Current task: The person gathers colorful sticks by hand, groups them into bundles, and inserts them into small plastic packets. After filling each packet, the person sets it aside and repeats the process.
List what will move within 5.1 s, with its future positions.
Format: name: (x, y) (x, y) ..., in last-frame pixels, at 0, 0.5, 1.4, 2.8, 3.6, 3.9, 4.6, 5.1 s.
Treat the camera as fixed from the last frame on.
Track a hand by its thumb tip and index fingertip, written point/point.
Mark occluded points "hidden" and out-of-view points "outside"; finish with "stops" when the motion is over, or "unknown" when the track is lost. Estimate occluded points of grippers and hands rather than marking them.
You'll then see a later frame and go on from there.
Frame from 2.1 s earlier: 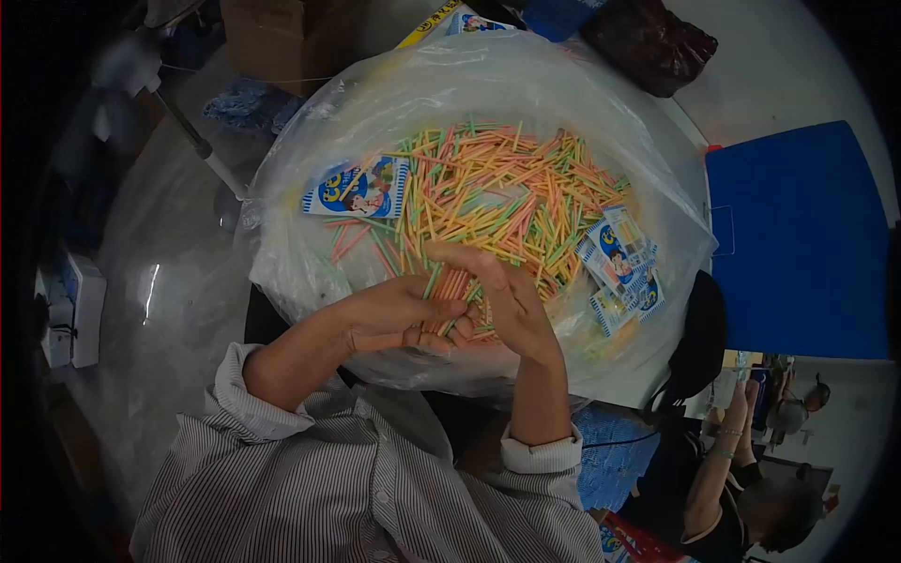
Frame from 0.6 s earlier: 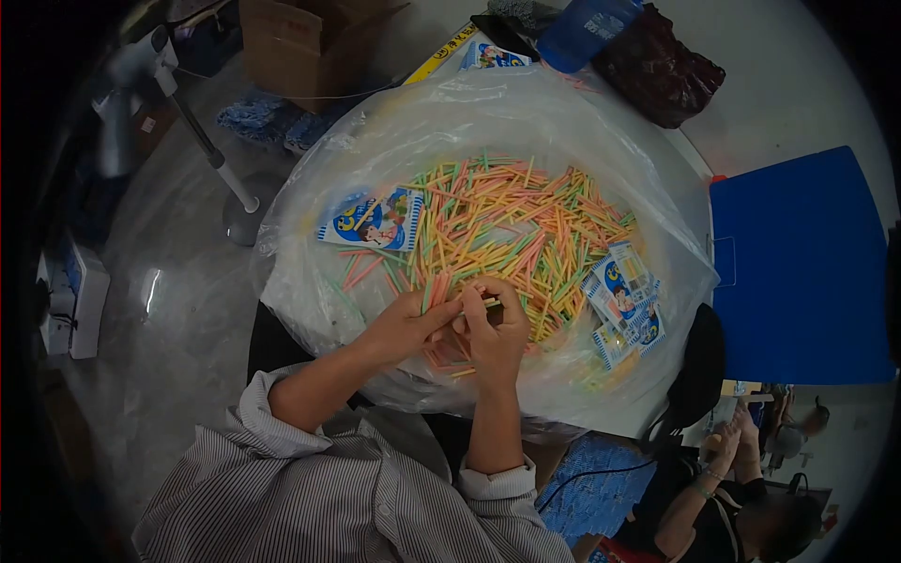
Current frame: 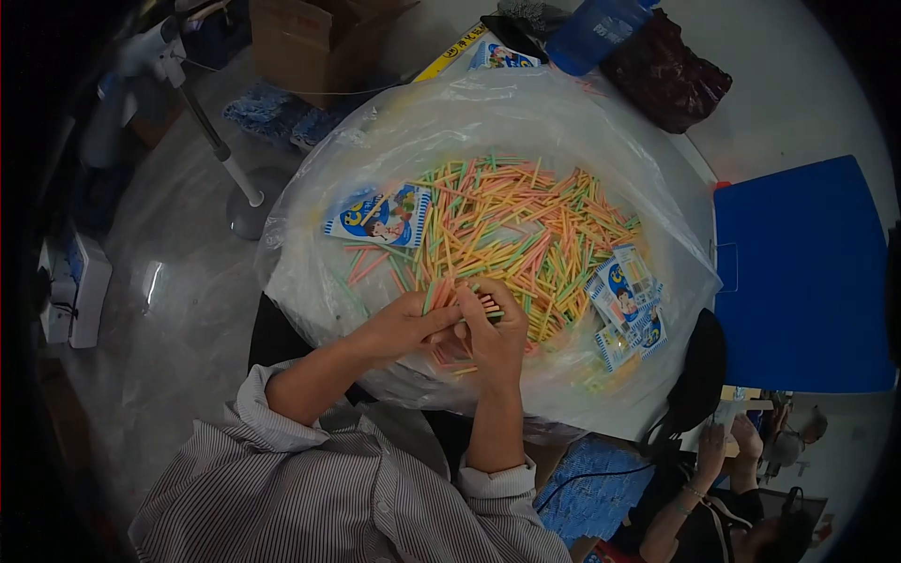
bundle of colorful sticks: (458, 300) (463, 304) (468, 311) (415, 279) (424, 327) (484, 314) (470, 269) (453, 248)
left hand: (458, 308)/(457, 331) (458, 306)/(457, 328) (455, 318)/(461, 342) (412, 273)/(436, 270) (423, 350)/(442, 345) (318, 441)/(324, 420) (225, 438)/(245, 420) (229, 475)/(249, 470)
right hand: (464, 292)/(465, 285) (462, 295)/(460, 281) (451, 303)/(449, 286) (430, 282)/(431, 277) (405, 330)/(384, 319) (507, 282)/(485, 287) (457, 251)/(457, 252) (386, 220)/(388, 195)

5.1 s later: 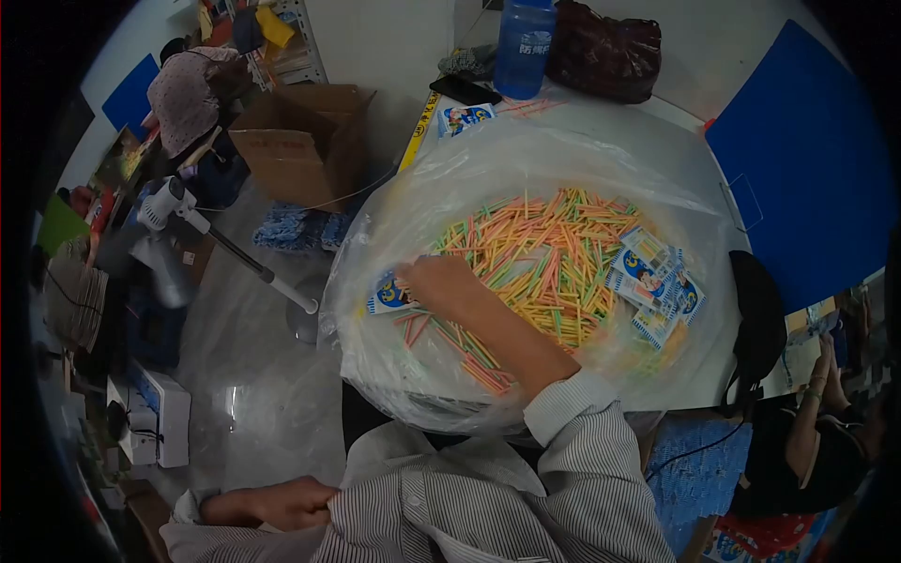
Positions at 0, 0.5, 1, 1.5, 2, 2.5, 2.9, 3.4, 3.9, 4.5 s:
bundle of colorful sticks: (470, 294) (456, 284) (480, 289) (507, 294) (538, 299) (481, 353) (521, 340) (523, 336) (482, 350) (494, 326)
small blue and white printed packet: (396, 291) (407, 283) (426, 278) (421, 275) (456, 311) (460, 289) (442, 305) (447, 320) (451, 301) (452, 314)
left hand: (332, 512)/(350, 508) (372, 327)/(378, 302) (410, 316)/(411, 284) (405, 286)/(404, 276) (438, 306)/(437, 302) (456, 328)/(438, 280) (451, 331)/(392, 259) (437, 318)/(422, 271) (440, 331)/(410, 288) (433, 315)/(431, 299)
right hand: (415, 291)/(410, 271) (462, 280)/(462, 263) (452, 315)/(443, 288) (475, 315)/(477, 276) (512, 289)/(505, 283) (469, 344)/(479, 335) (480, 335)/(486, 332) (483, 330)/(483, 330) (449, 339)/(455, 339) (469, 329)/(485, 311)

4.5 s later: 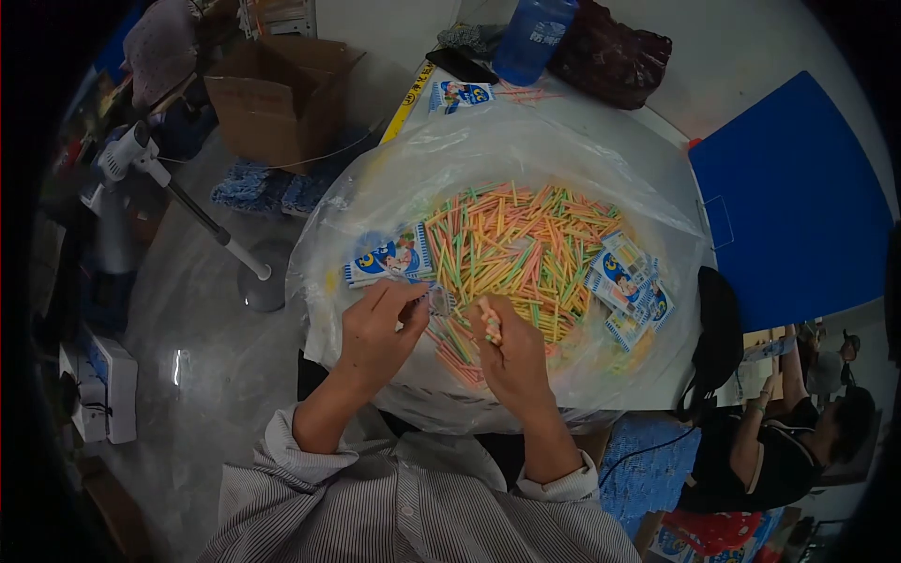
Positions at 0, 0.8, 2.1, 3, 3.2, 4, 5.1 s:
bundle of colorful sticks: (489, 321) (465, 295) hidden hidden hidden hidden hidden
small blue and white printed packet: (434, 300) (443, 303) (643, 269) (630, 256) stops
left hand: (421, 302)/(422, 286) (438, 302)/(438, 300) (241, 385)/(250, 389) (238, 344)/(245, 352) (184, 422)/(193, 428) (198, 455)/(207, 461) (222, 431)/(231, 438)
right hand: (463, 322)/(479, 304) (461, 315)/(482, 262) (668, 251)/(680, 252) (596, 301)/(606, 290) (577, 306)/(582, 296) (562, 290)/(565, 286) (578, 292)/(579, 291)

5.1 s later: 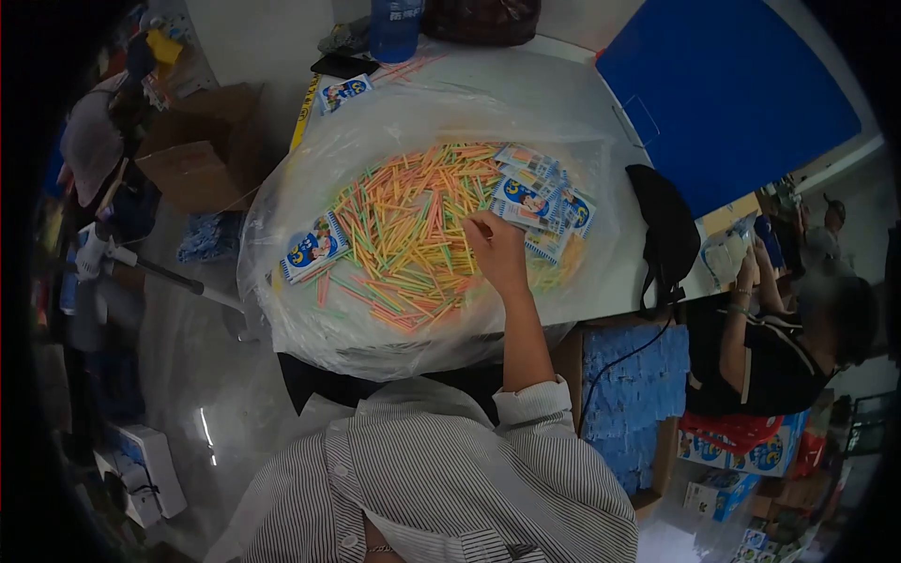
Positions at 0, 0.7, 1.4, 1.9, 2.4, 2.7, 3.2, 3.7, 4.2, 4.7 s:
bundle of colorful sticks: hidden hidden hidden (362, 197) (385, 235) (381, 237) (381, 234) (376, 239) (368, 244) (384, 248)
left hand: (241, 447)/(250, 451) (342, 315)/(338, 309) (390, 237)/(389, 223) (374, 209)/(375, 207) (386, 226)/(392, 224) (381, 222)/(389, 217) (378, 221)/(388, 210) (372, 218)/(383, 219) (361, 214)/(375, 213) (385, 228)/(398, 229)
right hand: (466, 222)/(470, 221) (417, 239)/(419, 223) (446, 268)/(450, 258) (423, 260)/(426, 249) (408, 206)/(396, 207) (424, 212)/(415, 208) (400, 232)/(403, 226) (392, 232)/(390, 218) (408, 228)/(402, 210) (400, 214)/(404, 208)

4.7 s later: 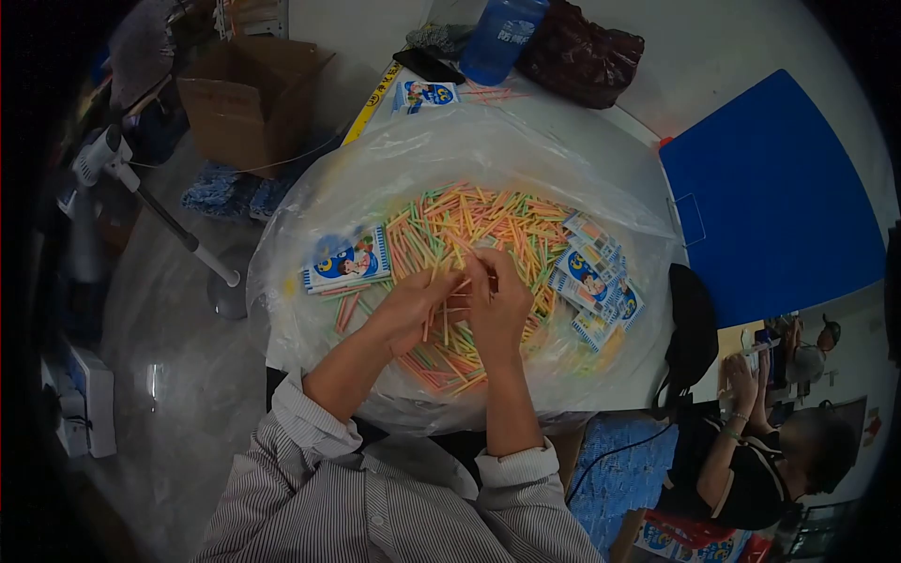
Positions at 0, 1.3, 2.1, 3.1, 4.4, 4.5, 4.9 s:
bundle of colorful sticks: (443, 293) (427, 295) (392, 273) (341, 309) (417, 300) (418, 298) (414, 284)
left hand: (453, 270)/(464, 276) (434, 283)/(440, 299) (392, 248)/(410, 256) (334, 312)/(325, 309) (414, 281)/(429, 275) (419, 281)/(433, 274) (405, 251)/(420, 243)
right hand: (476, 261)/(482, 256) (446, 282)/(446, 275) (460, 280)/(460, 261) (395, 344)/(401, 335) (440, 279)/(439, 283) (439, 276)/(444, 268) (455, 279)/(444, 261)

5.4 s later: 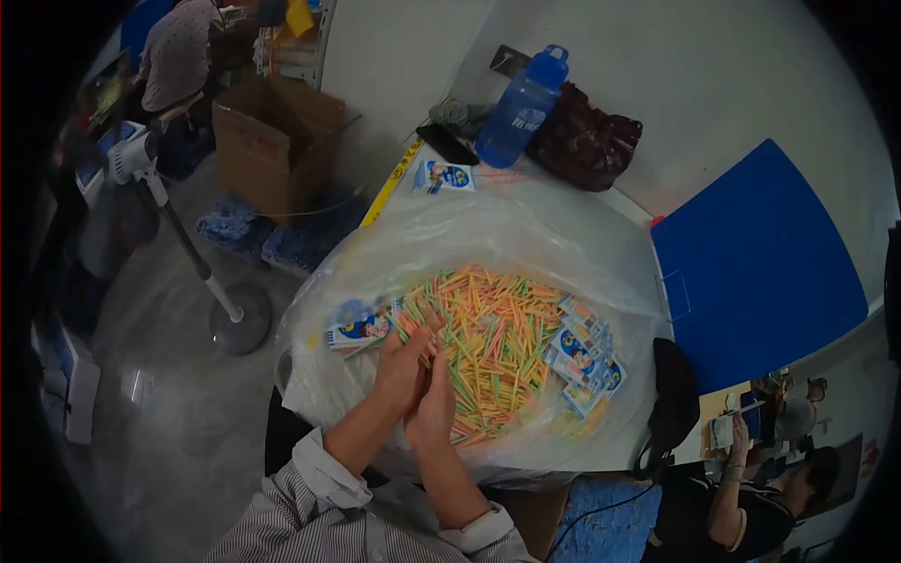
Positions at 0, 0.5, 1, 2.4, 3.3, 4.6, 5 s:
bundle of colorful sticks: (415, 327) (434, 350) (427, 370) (417, 353) (419, 360) (425, 365) (425, 365)
left hand: (422, 326)/(428, 317) (440, 349)/(442, 336) (440, 381)/(450, 384) (422, 357)/(430, 367) (421, 365)/(431, 365) (425, 369)/(435, 374) (425, 369)/(437, 375)
right hand: (452, 353)/(430, 335) (465, 359)/(440, 340) (448, 350)/(428, 333) (434, 351)/(433, 349) (433, 355)/(433, 349) stops

